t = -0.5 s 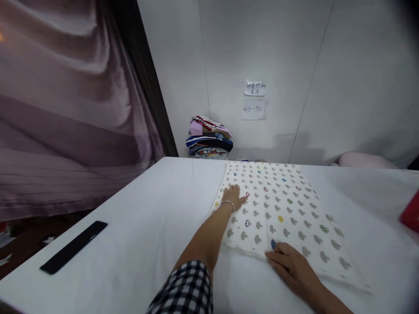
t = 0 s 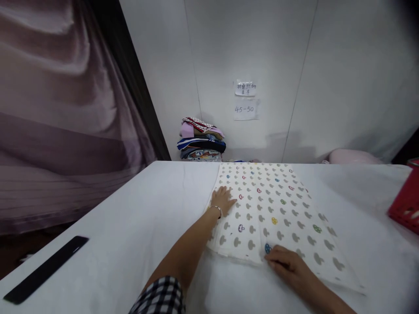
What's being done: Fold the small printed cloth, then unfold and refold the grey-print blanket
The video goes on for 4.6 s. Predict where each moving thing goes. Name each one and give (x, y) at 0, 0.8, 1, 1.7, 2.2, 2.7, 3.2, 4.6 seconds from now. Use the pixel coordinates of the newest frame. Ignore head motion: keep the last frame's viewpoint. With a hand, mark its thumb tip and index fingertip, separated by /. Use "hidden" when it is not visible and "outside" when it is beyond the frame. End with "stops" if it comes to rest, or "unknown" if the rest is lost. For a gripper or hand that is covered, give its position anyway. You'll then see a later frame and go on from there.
right hand: (272, 258)/(269, 266) (271, 200)/(273, 192) (298, 204)/(300, 196) (370, 287)/(355, 261) (350, 253)/(342, 242) (358, 256)/(354, 242) (355, 261)/(350, 239) (353, 271)/(351, 247)

